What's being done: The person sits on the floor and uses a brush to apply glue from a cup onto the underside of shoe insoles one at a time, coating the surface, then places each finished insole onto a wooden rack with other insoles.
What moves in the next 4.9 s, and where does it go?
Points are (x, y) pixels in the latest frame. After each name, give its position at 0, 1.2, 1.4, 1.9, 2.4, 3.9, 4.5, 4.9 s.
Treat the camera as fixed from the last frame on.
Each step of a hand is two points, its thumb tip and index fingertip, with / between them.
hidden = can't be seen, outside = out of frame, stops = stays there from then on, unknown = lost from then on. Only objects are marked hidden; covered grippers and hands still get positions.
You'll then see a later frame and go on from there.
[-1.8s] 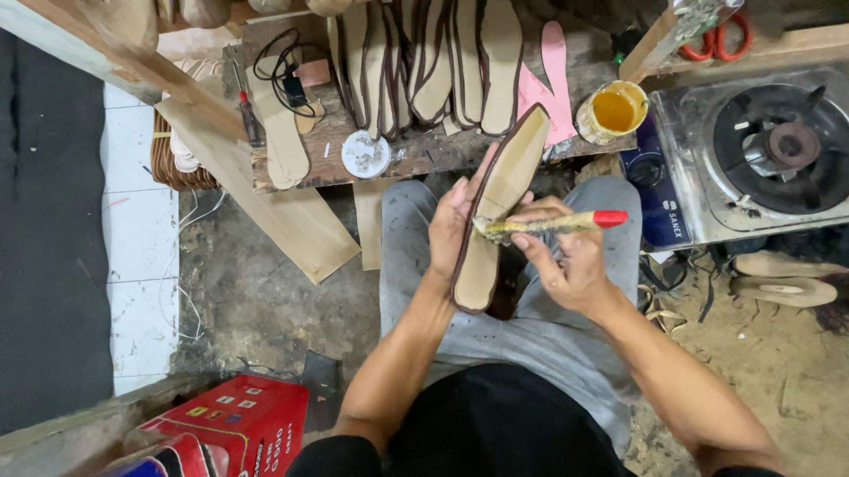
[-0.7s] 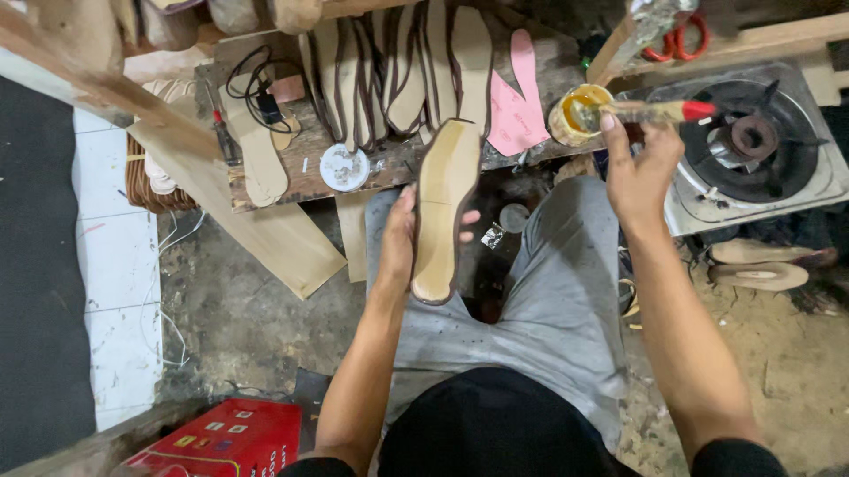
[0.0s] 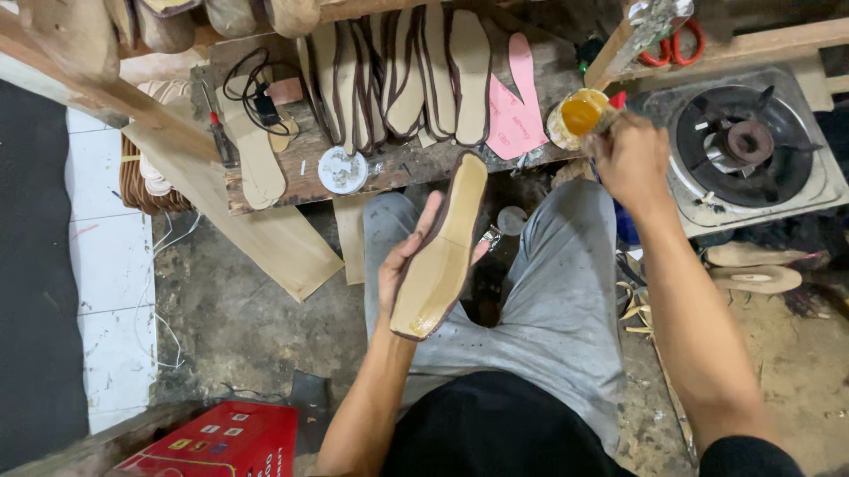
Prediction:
glue brush with red-tipped handle: (608, 115) (538, 209) (510, 286) (561, 218) (635, 192) (601, 187) stops
tan insole with brown edging: (442, 246) (465, 217) (434, 202) (448, 206) (582, 183) outside outside outside
left hand: (416, 239)/(440, 196) (438, 212)/(455, 158) (413, 204)/(407, 155) (416, 204)/(431, 161) (507, 246)/(519, 222) (37, 88)/(39, 45) (38, 25)/(36, 25) (14, 6)/outside
right hand: (589, 131)/(603, 129) (506, 223)/(503, 213) (483, 283)/(484, 268) (565, 231)/(542, 222) (647, 196)/(620, 174) (604, 184)/(587, 174) stops

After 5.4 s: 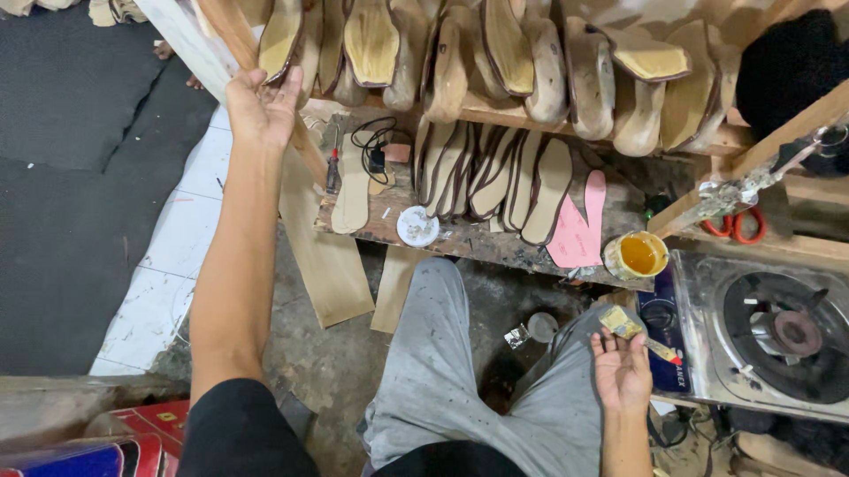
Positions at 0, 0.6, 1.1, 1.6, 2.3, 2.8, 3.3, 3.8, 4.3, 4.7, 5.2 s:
glue brush with red-tipped handle: (641, 337) (632, 339) (638, 345) (711, 291) (670, 263) (650, 267) (568, 318) (577, 372) (650, 334) (651, 261) (660, 271)
tan insole with brown edging: (280, 36) (283, 78) stops
tan insole with brown edging: (548, 191) (548, 191) (544, 188) (479, 307) (482, 322) (525, 329) (521, 289) (497, 272) (491, 272) (436, 296) (500, 321)
left hand: (254, 71)/(261, 67) (532, 233)/(544, 216) (560, 211)/(541, 182) (456, 287)/(504, 276) (473, 305)/(493, 268) (524, 315)/(547, 274) (506, 264)/(536, 236) (486, 260)/(492, 220) (480, 257)/(505, 236) (408, 267)/(452, 241) (476, 301)/(516, 277)
right hand: (644, 337)/(631, 324) (635, 341)/(619, 330) (637, 345)/(624, 342) (685, 284)/(687, 278) (653, 273)/(667, 278) (615, 265)/(613, 260) (540, 320)/(537, 312) (536, 352)/(539, 337) (612, 327)/(610, 318) (644, 273)/(654, 274) (631, 275)/(629, 275)

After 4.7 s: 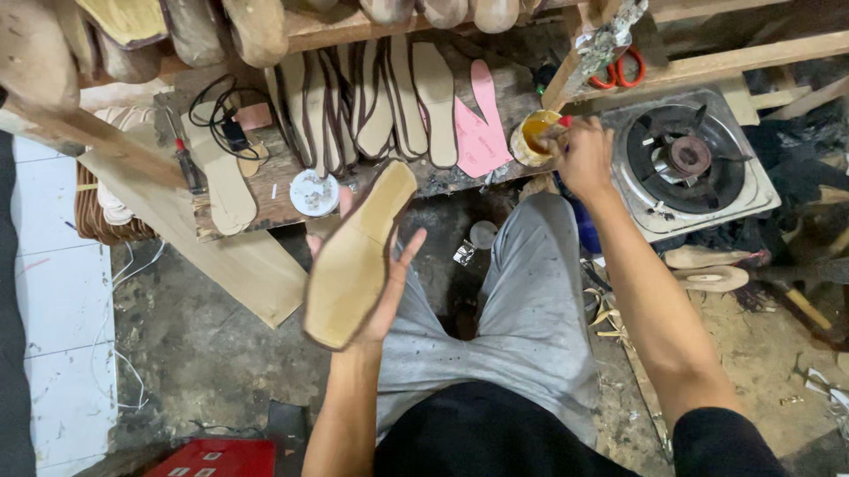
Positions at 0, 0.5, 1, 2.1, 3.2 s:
glue brush with red-tipped handle: (554, 130) (564, 138) (506, 218) (500, 312) (499, 229)
tan insole with brown edging: (358, 254) (432, 251) (452, 238) (423, 212) (441, 218)
left hand: (312, 238)/(350, 189) (400, 243)/(431, 200) (416, 219)/(451, 185) (398, 200)/(414, 162) (411, 217)/(439, 169)
right hand: (551, 144)/(561, 142) (540, 152)/(538, 153) (479, 229)/(474, 225) (470, 309)/(463, 297) (477, 231)/(478, 217)

